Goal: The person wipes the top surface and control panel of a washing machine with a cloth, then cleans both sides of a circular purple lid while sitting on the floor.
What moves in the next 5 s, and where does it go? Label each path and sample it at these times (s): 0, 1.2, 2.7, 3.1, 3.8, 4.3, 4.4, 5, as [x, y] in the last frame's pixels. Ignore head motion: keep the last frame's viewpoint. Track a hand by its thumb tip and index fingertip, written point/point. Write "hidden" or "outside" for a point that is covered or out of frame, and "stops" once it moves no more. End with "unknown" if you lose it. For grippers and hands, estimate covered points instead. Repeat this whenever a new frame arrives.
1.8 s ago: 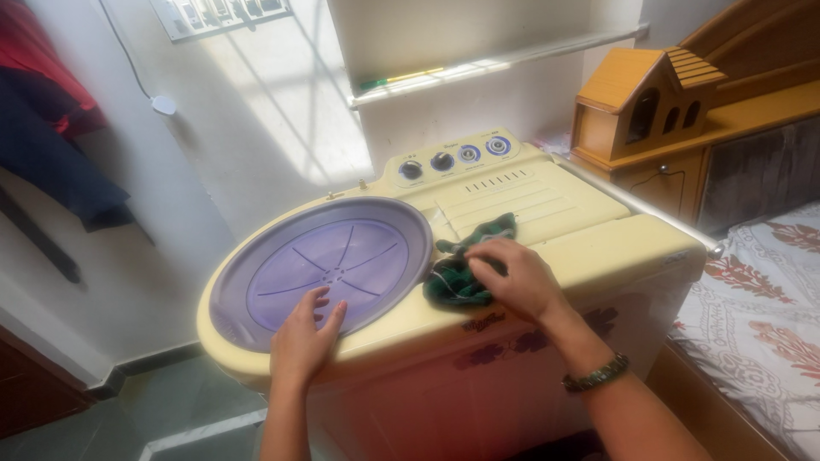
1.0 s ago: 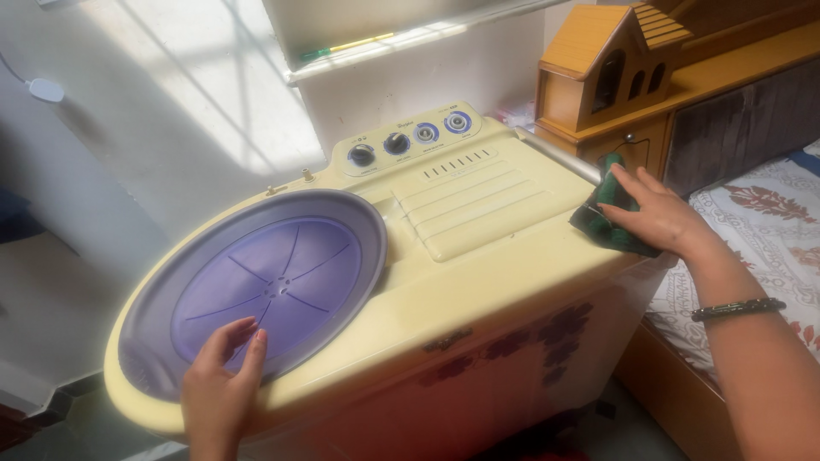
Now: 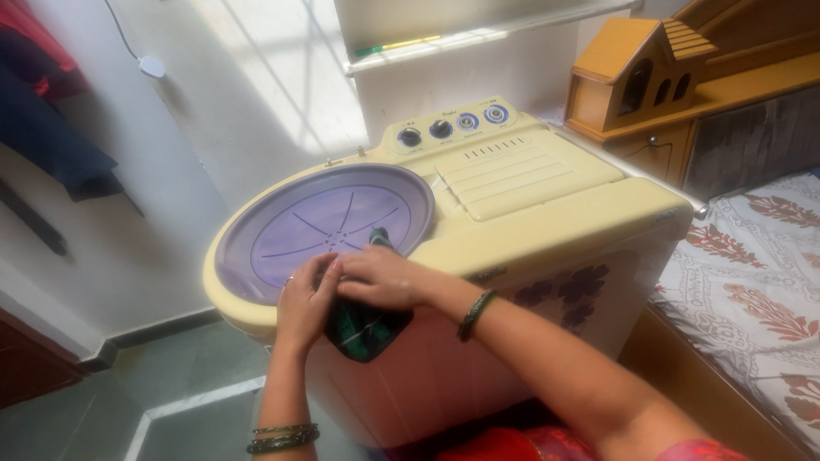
green and black striped cloth: [369, 307] [357, 207] [393, 298] [408, 280] [348, 227] [427, 219] [422, 220] [338, 222]
left hand: [338, 266]/[331, 256] [373, 215]/[363, 194] [409, 327]/[383, 286] [427, 256]/[425, 236] [361, 217]/[338, 201] [430, 214]/[418, 190] [425, 215]/[416, 189] [388, 217]/[377, 197]
right hand: [340, 287]/[333, 274] [440, 268]/[435, 248] [442, 251]/[430, 241] [448, 247]/[431, 225] [453, 249]/[442, 217] [457, 262]/[445, 231] [459, 262]/[445, 231] [460, 269]/[448, 235]

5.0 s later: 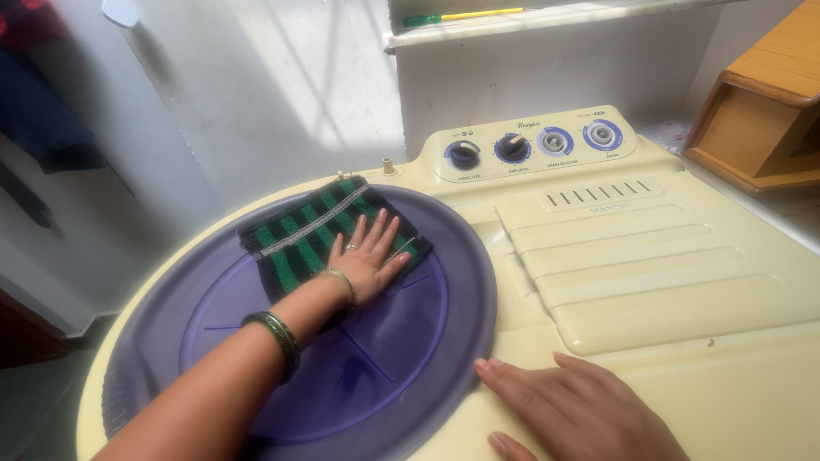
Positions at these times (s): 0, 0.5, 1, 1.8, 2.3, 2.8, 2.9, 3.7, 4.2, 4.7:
green and black striped cloth: [331, 250] [206, 289] [270, 411] [370, 251] [237, 265] [342, 437] [359, 429] [373, 255] [370, 266] [367, 266]
left hand: [403, 258]/[395, 220] [293, 280]/[275, 249] [368, 407]/[364, 355] [432, 259]/[433, 216] [301, 266]/[283, 232] [424, 420]/[418, 355] [425, 394]/[425, 346] [436, 250]/[427, 214] [431, 264]/[421, 225] [436, 269]/[428, 229]
right hand: [497, 438]/[490, 366] [478, 427]/[466, 362] [478, 444]/[471, 363] [484, 405]/[453, 362] [484, 408]/[462, 361] [495, 441]/[459, 389] [495, 447]/[461, 393] [505, 435]/[494, 369] [439, 278]/[437, 242] [447, 280]/[441, 242]

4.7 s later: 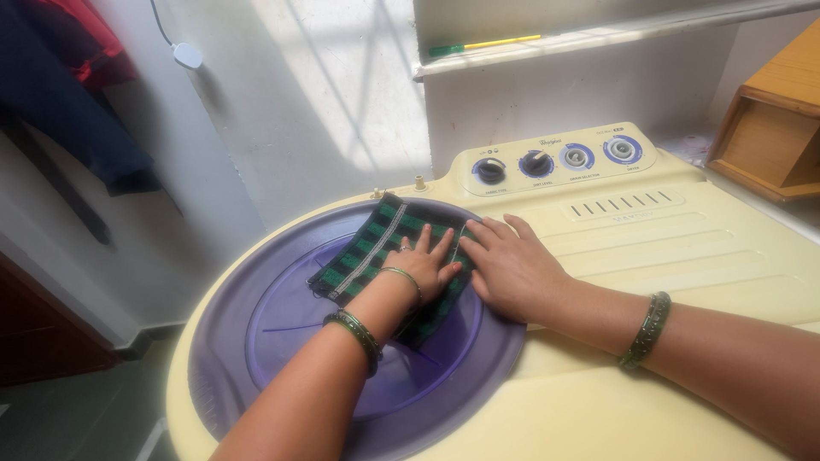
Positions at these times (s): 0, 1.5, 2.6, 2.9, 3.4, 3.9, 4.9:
green and black striped cloth: [395, 266] [405, 267] [396, 267] [396, 267] [396, 266] [402, 269] [413, 273]
right hand: [473, 272]/[465, 237] [478, 282]/[487, 276] [472, 284]/[485, 280] [472, 286]/[485, 282] [473, 285]/[485, 282] [472, 286]/[484, 283] [467, 275]/[453, 218]

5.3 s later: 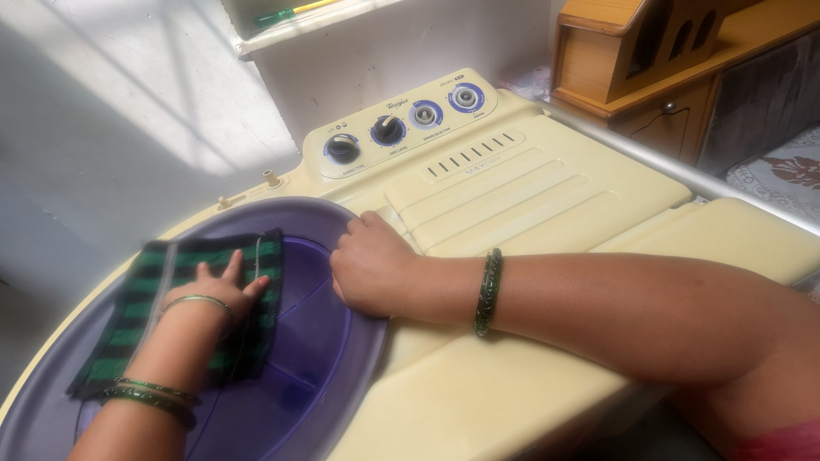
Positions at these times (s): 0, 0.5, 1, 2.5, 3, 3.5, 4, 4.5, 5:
green and black striped cloth: [182, 315] [254, 300] [274, 283] [202, 296] [265, 273] [168, 296] [170, 304] [198, 270] [188, 281]
left hand: [229, 303]/[266, 276] [325, 282]/[310, 245] [341, 283]/[339, 239] [278, 279]/[258, 249] [323, 275]/[315, 230] [215, 299]/[192, 271] [233, 290]/[228, 258] [269, 275]/[262, 255] [262, 288]/[261, 259]
right hand: [337, 280]/[358, 275] [339, 286]/[360, 274] [340, 286]/[362, 277] [341, 290]/[349, 289] [341, 292]/[348, 287] [337, 293]/[343, 293] [330, 287]/[338, 286] [326, 293]/[353, 287] [325, 298]/[352, 289]

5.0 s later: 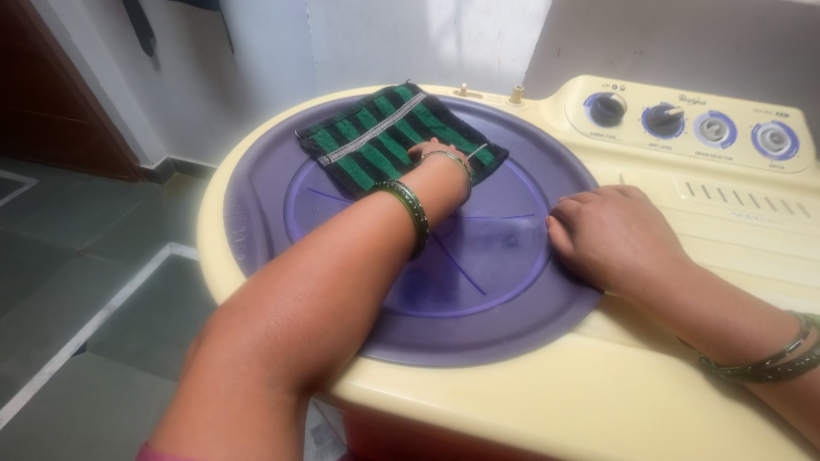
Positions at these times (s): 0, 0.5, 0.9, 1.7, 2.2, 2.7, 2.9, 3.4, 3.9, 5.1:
green and black striped cloth: [397, 141] [397, 143] [399, 143] [383, 152] [380, 147] [412, 151] [429, 158] [420, 129] [477, 164] [618, 205]
round purple lid: [415, 225] [415, 225] [415, 225] [415, 225] [415, 225] [415, 225] [415, 225] [415, 225] [415, 225] [540, 249]
left hand: [449, 184]/[456, 161] [432, 188]/[418, 164] [448, 189]/[447, 175] [441, 187]/[439, 154] [436, 184]/[434, 141] [460, 196]/[462, 173] [462, 209]/[463, 184] [465, 167]/[457, 128] [524, 218]/[524, 170] [318, 152]/[297, 144]
right hand: [548, 222]/[568, 232] [549, 221]/[567, 231] [553, 224]/[569, 232] [551, 226]/[566, 233] [548, 222]/[562, 232] [556, 225]/[570, 229] [553, 225]/[568, 230] [555, 220]/[575, 229] [551, 232]/[565, 236] outside/[792, 200]

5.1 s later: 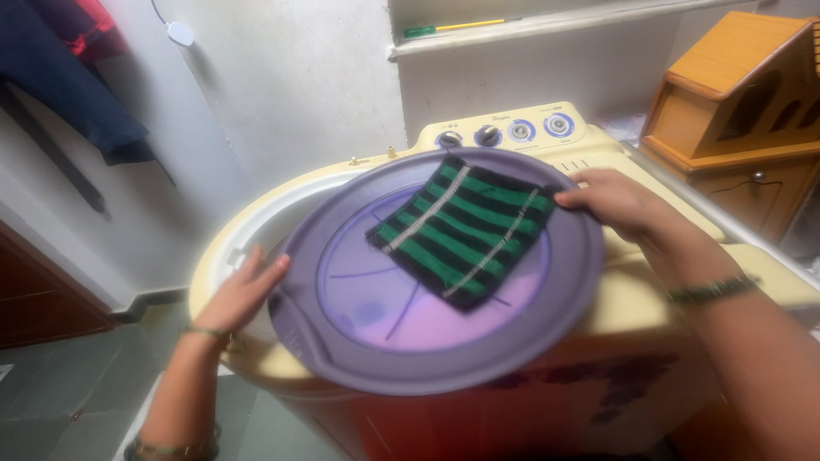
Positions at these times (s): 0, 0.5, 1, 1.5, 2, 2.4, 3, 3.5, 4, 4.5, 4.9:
green and black striped cloth: [461, 230] [599, 422] outside outside outside outside outside outside outside outside outside
round purple lid: [436, 269] outside outside outside outside outside outside outside outside outside outside
left hand: [282, 258]/[269, 255] [318, 445]/[323, 411] outside outside outside outside outside outside outside unknown
right hand: [561, 194]/[554, 195] [803, 453]/[779, 414] outside outside outside outside outside outside outside outside outside

